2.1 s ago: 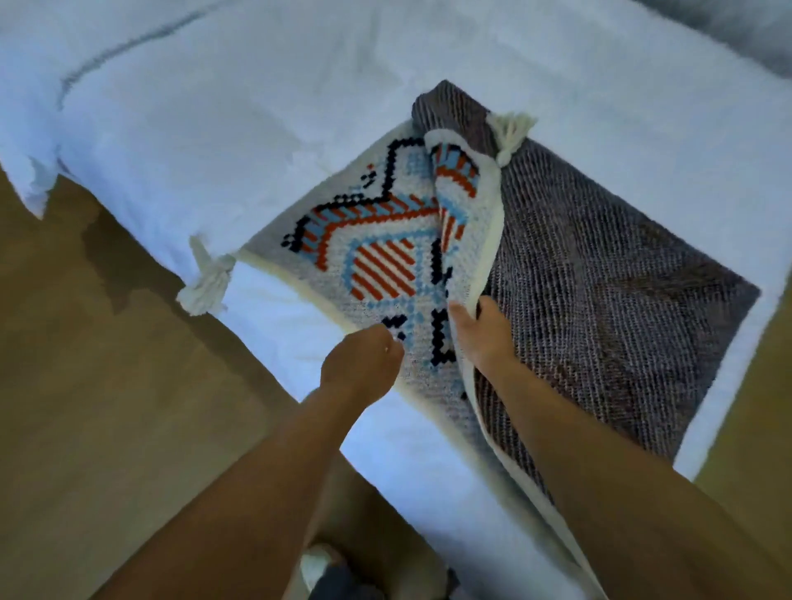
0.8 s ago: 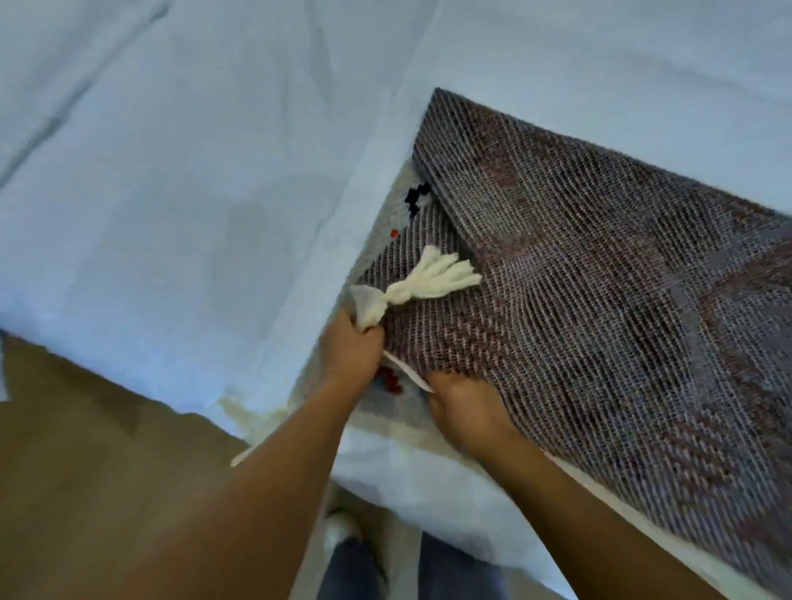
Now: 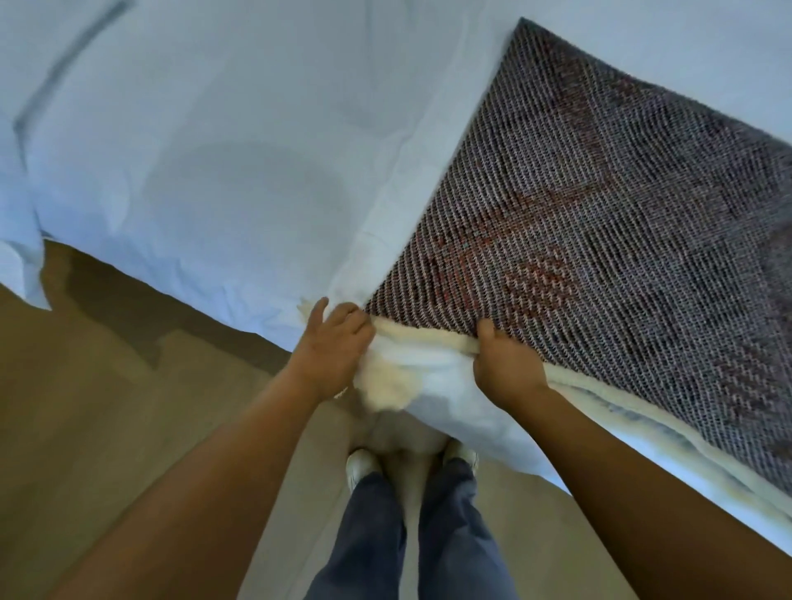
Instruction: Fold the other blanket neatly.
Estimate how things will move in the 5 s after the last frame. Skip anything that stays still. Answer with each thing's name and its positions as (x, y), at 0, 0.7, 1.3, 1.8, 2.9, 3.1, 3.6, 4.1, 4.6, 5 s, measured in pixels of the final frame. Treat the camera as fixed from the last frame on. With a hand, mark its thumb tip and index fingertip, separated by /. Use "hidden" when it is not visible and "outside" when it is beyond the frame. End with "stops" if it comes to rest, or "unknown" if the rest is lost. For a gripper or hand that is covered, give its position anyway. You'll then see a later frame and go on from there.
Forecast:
patterned knit blanket with tassels: (613, 241) (648, 243) (634, 244) (634, 242) (667, 247) (660, 250) (670, 245) (634, 252) (552, 236) (553, 226)
left hand: (349, 343)/(369, 323) (513, 368)/(539, 332) (546, 389)/(552, 376) (635, 426)/(647, 405) outside outside outside (688, 170)/(704, 167) (464, 134)/(464, 134) (452, 216)/(437, 218)
right hand: (481, 347)/(480, 319) (598, 421)/(601, 389) (629, 432)/(617, 422) (711, 500)/(716, 468) outside outside/(783, 442) outside (621, 306)/(636, 321) (412, 256)/(419, 260) (385, 287)/(396, 282)

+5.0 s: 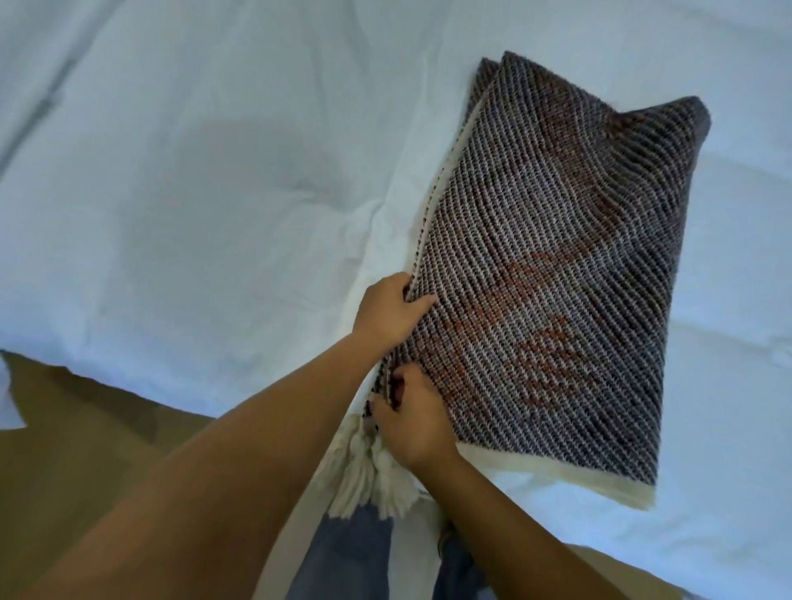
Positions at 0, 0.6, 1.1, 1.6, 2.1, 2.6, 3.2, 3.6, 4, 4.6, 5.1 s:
patterned knit blanket with tassels: (544, 278) (542, 270) (537, 275) (521, 271) (518, 266) (500, 275) (500, 275) (500, 275) (500, 275) (529, 261) (567, 335)
left hand: (435, 292)/(420, 299) (453, 239)/(433, 250) (518, 90)/(502, 102) (500, 93)/(484, 39) (550, 103)/(516, 91) (576, 162)/(569, 122) (578, 251)/(574, 209) (559, 251)/(553, 207) (589, 150)/(576, 96) (541, 107)/(540, 64) (528, 250)/(545, 219)
right hand: (373, 388)/(384, 376) (418, 300)/(419, 302) (524, 131)/(521, 132) (618, 133)/(633, 120) (632, 117)/(666, 139) (603, 197)/(627, 169) (619, 293)/(654, 267) (601, 310)/(619, 293) (592, 177)/(624, 118) (663, 136)/(674, 122) (787, 337)/outside

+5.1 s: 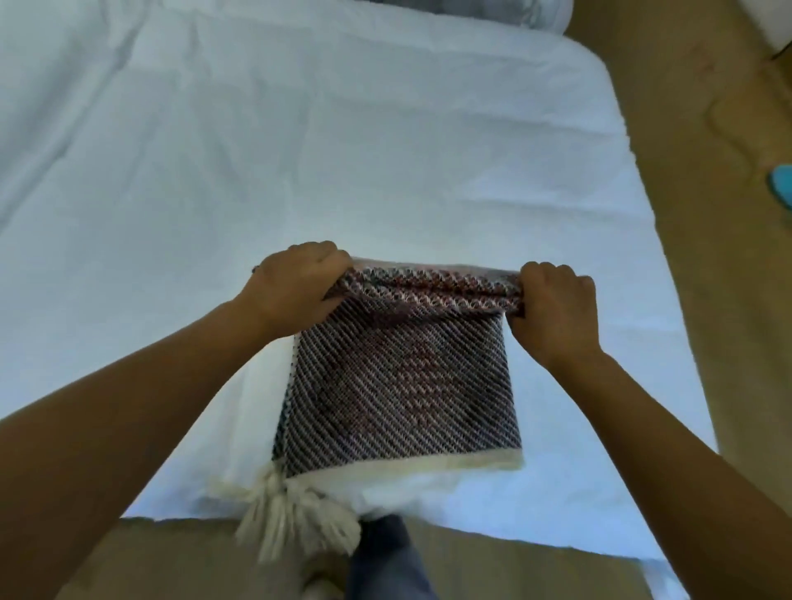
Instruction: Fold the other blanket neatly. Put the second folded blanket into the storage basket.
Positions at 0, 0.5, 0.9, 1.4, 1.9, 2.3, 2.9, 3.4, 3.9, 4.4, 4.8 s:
patterned knit blanket with tassels: (402, 346) (400, 384) (405, 378) (405, 378) (404, 371) (401, 378) outside hidden hidden hidden hidden
left hand: (337, 292)/(339, 270) (349, 482)/(347, 448) (395, 349)/(386, 313) (367, 364)/(342, 333) (327, 403)/(281, 377) (348, 359)/(321, 351) (596, 588)/(556, 490) unknown
right hand: (523, 309)/(529, 290) (485, 471)/(482, 450) (397, 345)/(401, 310) (434, 353)/(451, 323) (446, 425)/(453, 398) (463, 364)/(499, 352) outside unknown

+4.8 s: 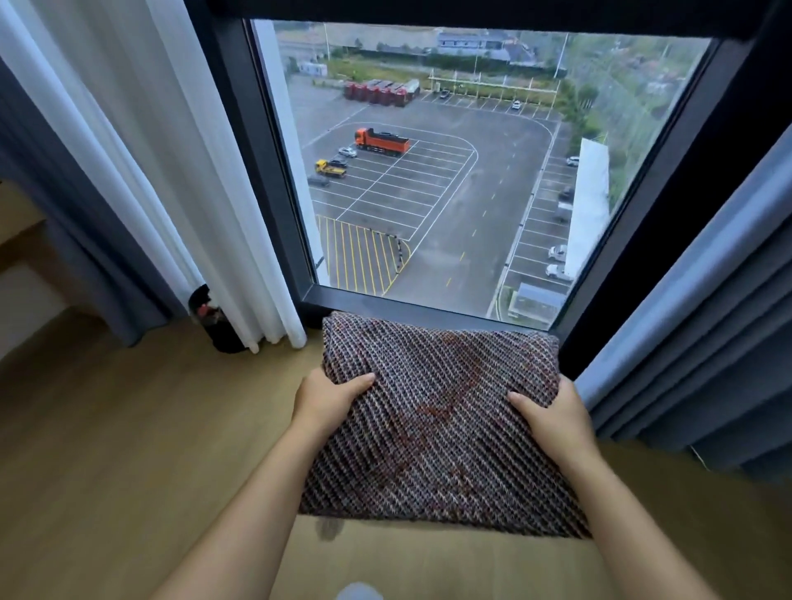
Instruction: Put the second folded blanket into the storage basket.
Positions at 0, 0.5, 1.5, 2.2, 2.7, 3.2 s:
patterned knit blanket with tassels: (443, 423) (416, 323) (403, 367) (398, 374) (398, 367) (400, 374)
left hand: (376, 373)/(356, 363) (376, 309)/(369, 307) (372, 363)/(363, 359) (384, 393)/(379, 362) (386, 393)/(373, 363) (386, 402)/(366, 376)
right hand: (509, 390)/(532, 372) (456, 315)/(473, 303) (431, 371)/(439, 366) (412, 397)/(416, 363) (412, 397)/(421, 369) (411, 405)/(424, 380)

